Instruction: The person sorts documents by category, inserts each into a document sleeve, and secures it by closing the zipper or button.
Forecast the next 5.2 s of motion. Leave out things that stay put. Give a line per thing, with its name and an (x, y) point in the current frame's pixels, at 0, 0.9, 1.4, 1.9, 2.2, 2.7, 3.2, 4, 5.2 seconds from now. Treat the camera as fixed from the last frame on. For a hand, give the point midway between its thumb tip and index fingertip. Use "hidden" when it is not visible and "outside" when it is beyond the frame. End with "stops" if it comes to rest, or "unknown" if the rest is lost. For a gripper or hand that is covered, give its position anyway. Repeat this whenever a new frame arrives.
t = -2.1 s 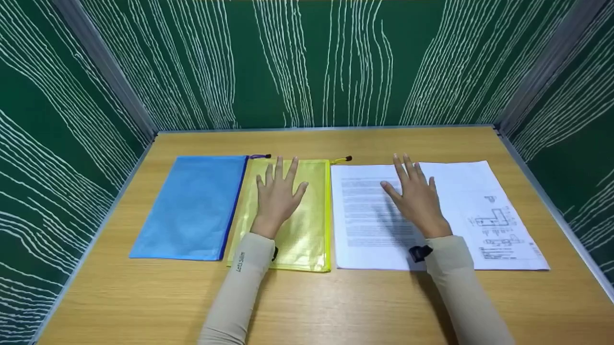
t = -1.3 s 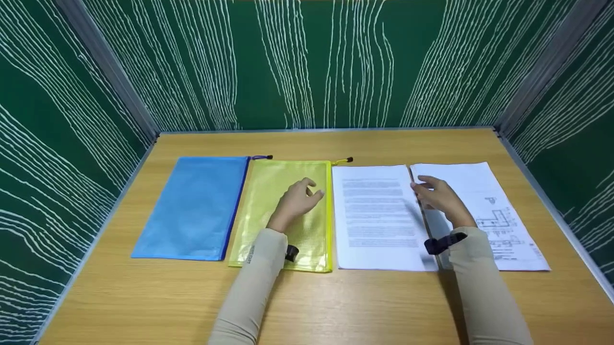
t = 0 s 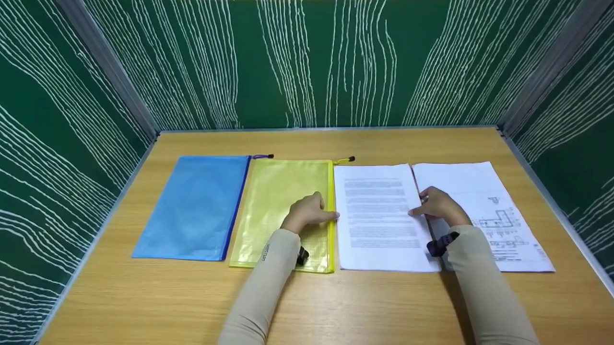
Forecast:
printed text document stack: (381, 216) (380, 213) (380, 213) (381, 210) (384, 208) (385, 205) (384, 202) (378, 203) (378, 207)
left hand: (342, 212) (340, 200) (336, 199) stops
right hand: (427, 204) (424, 199) (424, 196) (429, 195) (432, 196) (435, 194) (432, 191) (428, 191) (426, 195)

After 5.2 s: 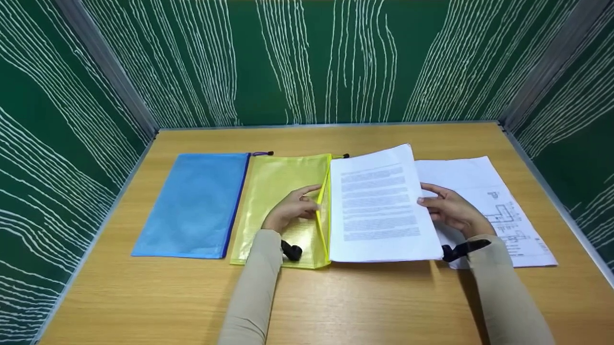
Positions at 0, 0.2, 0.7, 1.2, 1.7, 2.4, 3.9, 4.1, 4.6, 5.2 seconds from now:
printed text document stack: (379, 203) (378, 203) (374, 200) (374, 197) (373, 197) (371, 196) (359, 201) (358, 202) (354, 202) (347, 204)
right hand: (428, 191) (426, 191) (422, 185) (422, 179) (421, 178) (418, 176) (407, 186) (408, 188) (402, 190) (393, 192)

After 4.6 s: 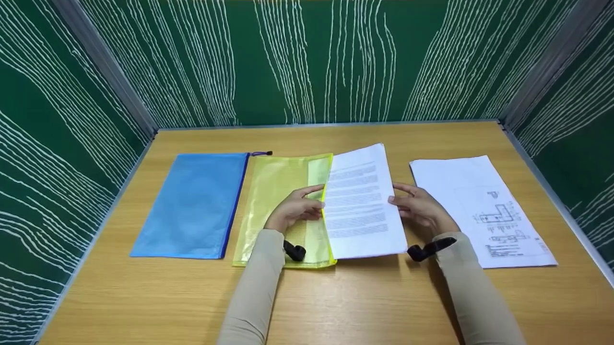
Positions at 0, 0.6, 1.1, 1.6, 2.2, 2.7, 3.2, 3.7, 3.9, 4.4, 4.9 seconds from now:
printed text document stack: (353, 202) (346, 204) (339, 204) (334, 204) (334, 205) (329, 204) (326, 205) (321, 205) (319, 205) (313, 206) (313, 206)
right hand: (401, 190) (393, 191) (386, 192) (381, 194) (383, 198) (378, 198) (375, 199) (370, 199) (367, 199) stops

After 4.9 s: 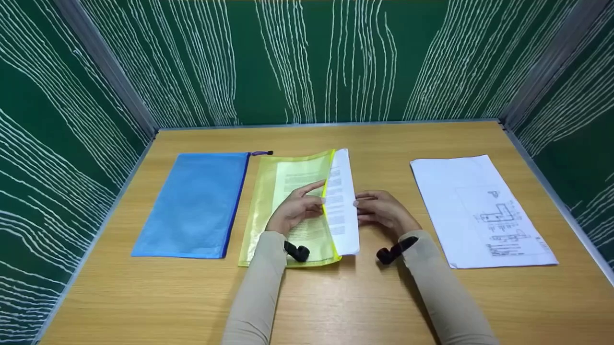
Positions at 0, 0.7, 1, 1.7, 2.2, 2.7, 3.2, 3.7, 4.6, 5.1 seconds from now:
printed text document stack: (315, 205) (308, 206) (305, 206) (298, 207) stops
left hand: (337, 189) (338, 189) (338, 189) (340, 189) (340, 190) (343, 192) (346, 194) (343, 187) (341, 173) unknown
right hand: (365, 198) (360, 198) (356, 197) (349, 201) (345, 203) (350, 202) (357, 195) (364, 182) (365, 156) (360, 158)

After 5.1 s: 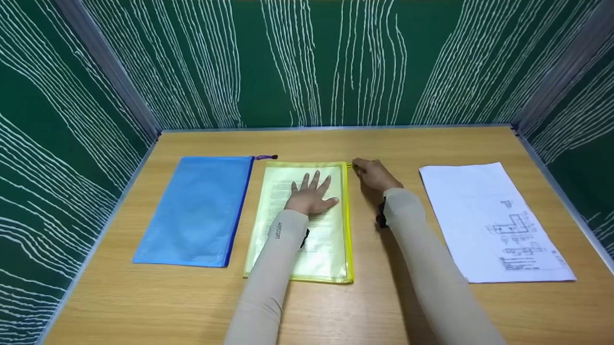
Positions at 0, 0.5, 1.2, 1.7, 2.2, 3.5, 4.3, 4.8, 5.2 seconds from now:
right hand: (367, 164) (372, 169) (378, 167) (376, 166) (375, 168) (375, 178) (379, 183) (381, 188) (382, 192)

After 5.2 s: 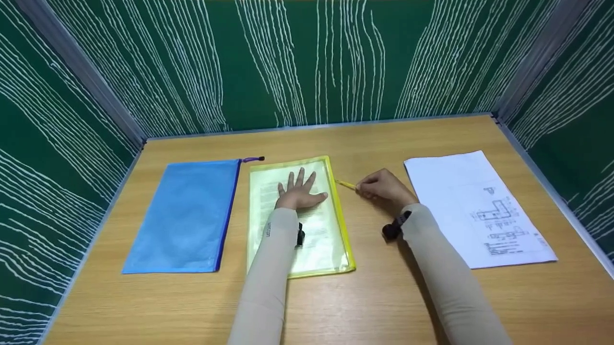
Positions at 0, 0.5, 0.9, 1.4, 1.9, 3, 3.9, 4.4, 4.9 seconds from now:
right hand: (369, 187) (369, 189) (369, 191) (371, 195) (372, 197) (376, 203) (379, 209) (379, 211) (382, 217)

